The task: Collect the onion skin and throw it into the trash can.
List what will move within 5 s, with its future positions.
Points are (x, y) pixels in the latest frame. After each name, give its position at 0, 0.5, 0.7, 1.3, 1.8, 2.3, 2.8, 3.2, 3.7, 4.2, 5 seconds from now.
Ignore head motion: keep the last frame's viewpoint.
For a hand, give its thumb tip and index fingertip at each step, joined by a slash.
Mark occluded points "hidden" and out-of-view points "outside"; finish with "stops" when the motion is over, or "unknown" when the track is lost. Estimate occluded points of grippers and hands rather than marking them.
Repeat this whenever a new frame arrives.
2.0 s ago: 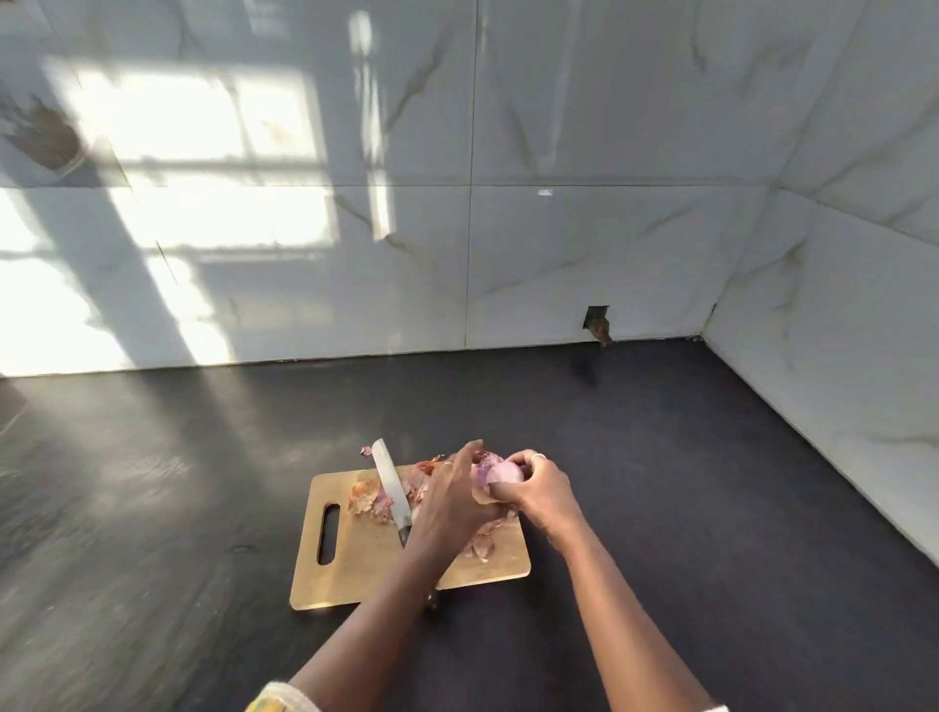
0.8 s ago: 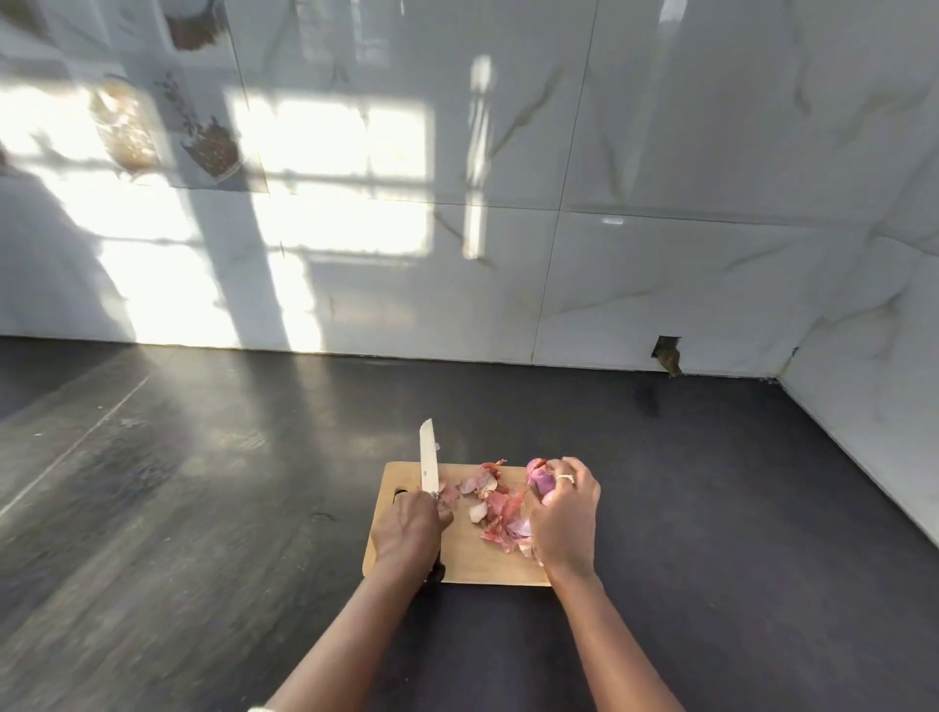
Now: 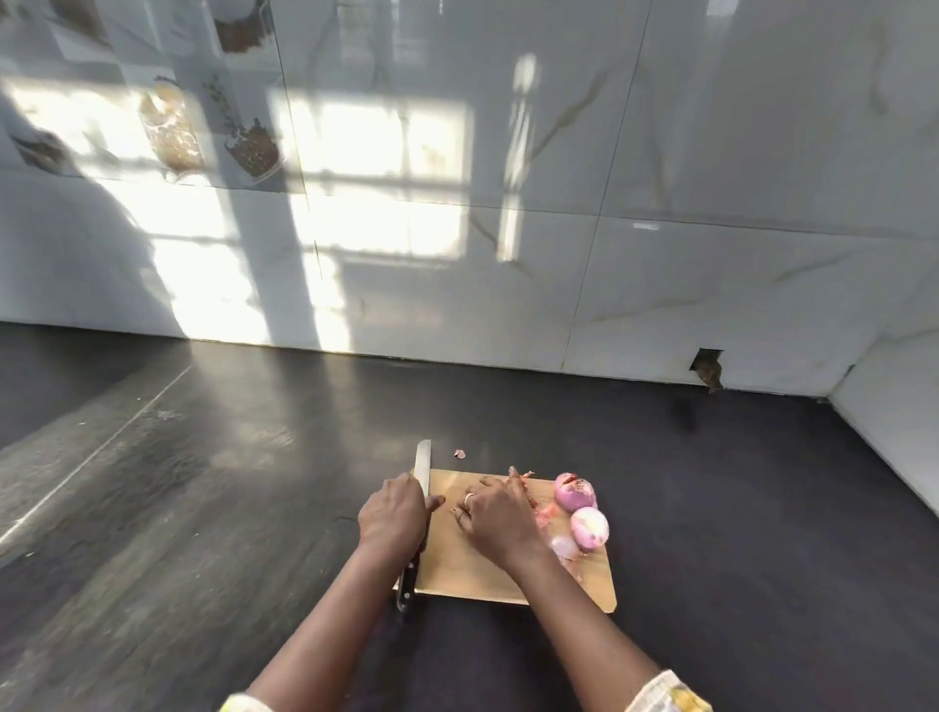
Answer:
pile of onion skins: (540, 526) (523, 530) (523, 530) (523, 530) (523, 527) (513, 531) (526, 525) (521, 509) (499, 517) (502, 499) (610, 517)
left hand: (439, 494)/(409, 498) (458, 453)/(463, 451) (465, 452)/(467, 456) (465, 444)/(477, 442) (483, 482)/(503, 479) (480, 464)/(483, 470) (503, 463)/(513, 467) (500, 473)/(517, 491) (481, 462)/(487, 464) (486, 476)/(519, 476) (587, 474)/(609, 464)
right hand: (454, 502)/(461, 503) (545, 447)/(533, 440) (544, 460)/(528, 461) (530, 447)/(530, 454) (523, 481)/(521, 480) (504, 491)/(491, 488) (575, 532)/(573, 528) (518, 509)/(518, 501) (509, 481)/(519, 468) (504, 489)/(492, 481) (603, 474)/(594, 465)

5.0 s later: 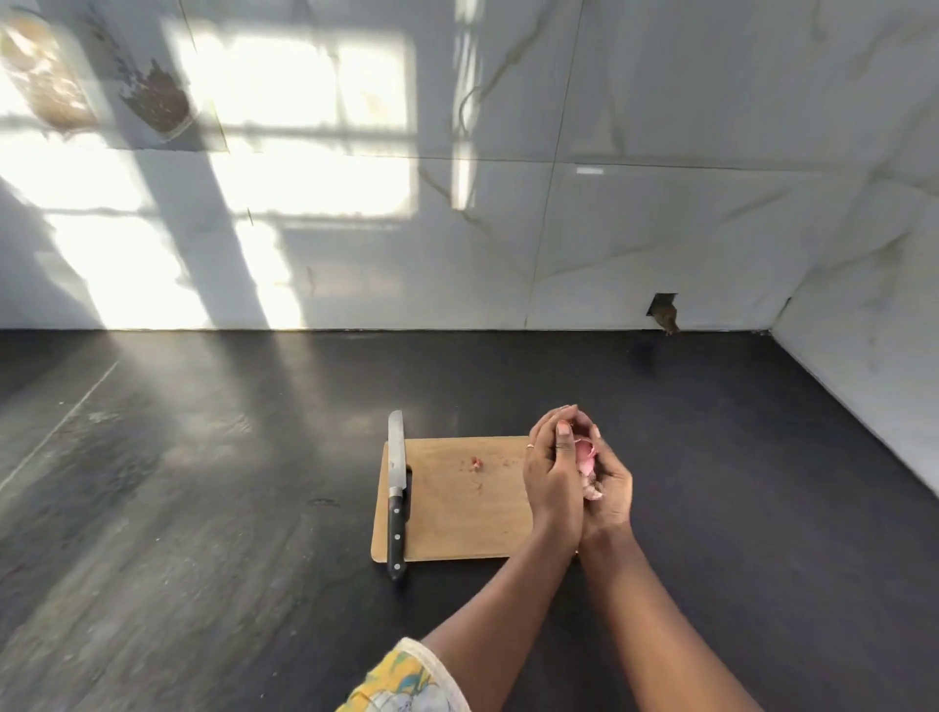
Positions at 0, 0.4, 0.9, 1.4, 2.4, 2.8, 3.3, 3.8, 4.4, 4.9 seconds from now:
pile of onion skins: (585, 462) (699, 514) outside outside outside stops
left hand: (563, 425)/(584, 412) (689, 457)/(715, 461) outside outside outside outside (774, 551)/(805, 548) (433, 491)/(441, 460) (463, 506)/(454, 478) (474, 511)/(450, 467)
right hand: (579, 423)/(568, 415) (747, 481)/(724, 479) outside outside outside outside unknown

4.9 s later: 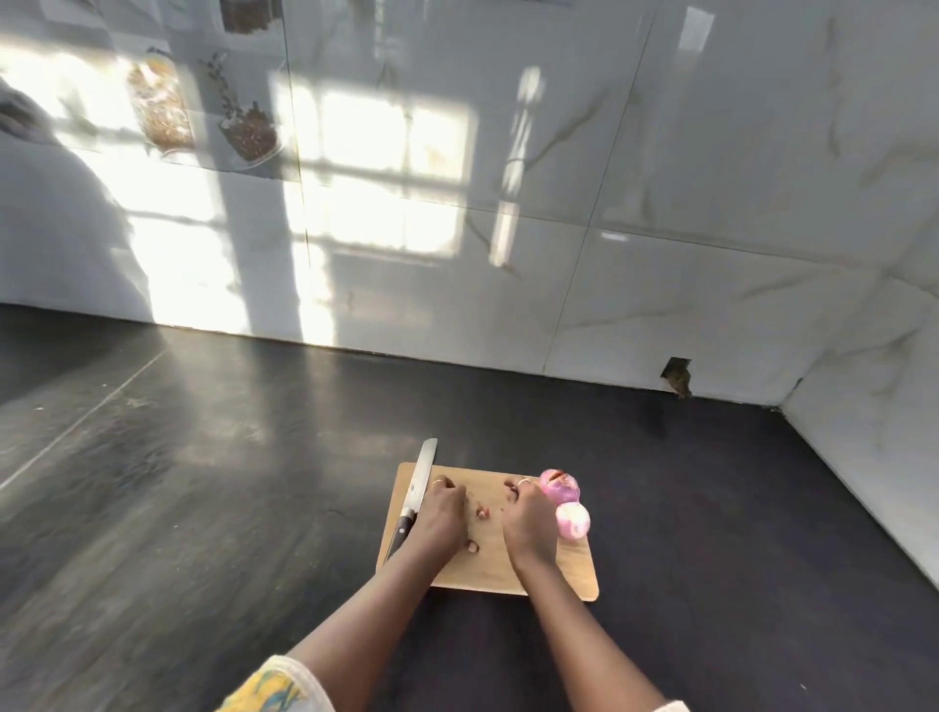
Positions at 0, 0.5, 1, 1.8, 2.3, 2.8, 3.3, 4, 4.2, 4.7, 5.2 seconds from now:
small onion scrap: (472, 546) (472, 546) (472, 546) (471, 545) (487, 506) hidden hidden hidden hidden hidden hidden
left hand: (481, 544)/(462, 497) (477, 538)/(459, 501) (480, 537)/(461, 494) (470, 549)/(447, 496) (482, 501)/(492, 491) (717, 617)/(740, 610) outside outside outside outside outside
right hand: (516, 495)/(505, 484) (512, 505)/(512, 481) (484, 496)/(467, 480) (484, 523)/(479, 521) (514, 495)/(532, 480) (767, 653)/(738, 624) outside outside outside outside outside

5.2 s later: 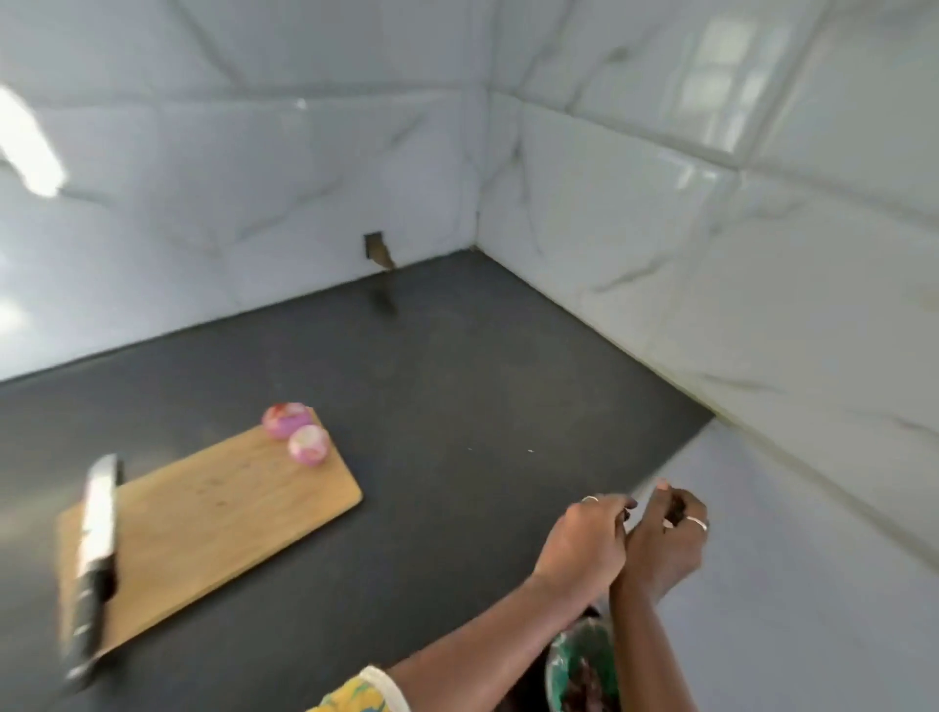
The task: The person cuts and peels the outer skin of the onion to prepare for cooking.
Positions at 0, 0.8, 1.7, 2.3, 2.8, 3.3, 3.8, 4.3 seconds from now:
kitchen knife with black handle: (95, 565) (95, 565) (95, 565) (95, 565) (95, 565) (95, 565) (124, 524) (271, 452)
pale pink peeled onion: (308, 443) (309, 439) (240, 471) (236, 478) (237, 480) (180, 503) (169, 515) hidden
purple peeled onion: (288, 421) (292, 424) (203, 490) (191, 496) (187, 502) (150, 540) (110, 582) (110, 582)
left hand: (612, 514)/(630, 496) (296, 437)/(284, 398) (213, 491)/(178, 476) (197, 500)/(147, 489) (181, 513)/(175, 468) (120, 541)/(73, 540) (147, 525)/(119, 542) (277, 454)/(264, 469)
right hand: (668, 485)/(664, 490) (300, 444)/(309, 415) (224, 475)/(223, 460) (225, 511)/(212, 456) (233, 510)/(212, 460) (166, 504)/(175, 445) (119, 494)/(148, 495) (254, 455)/(267, 458)

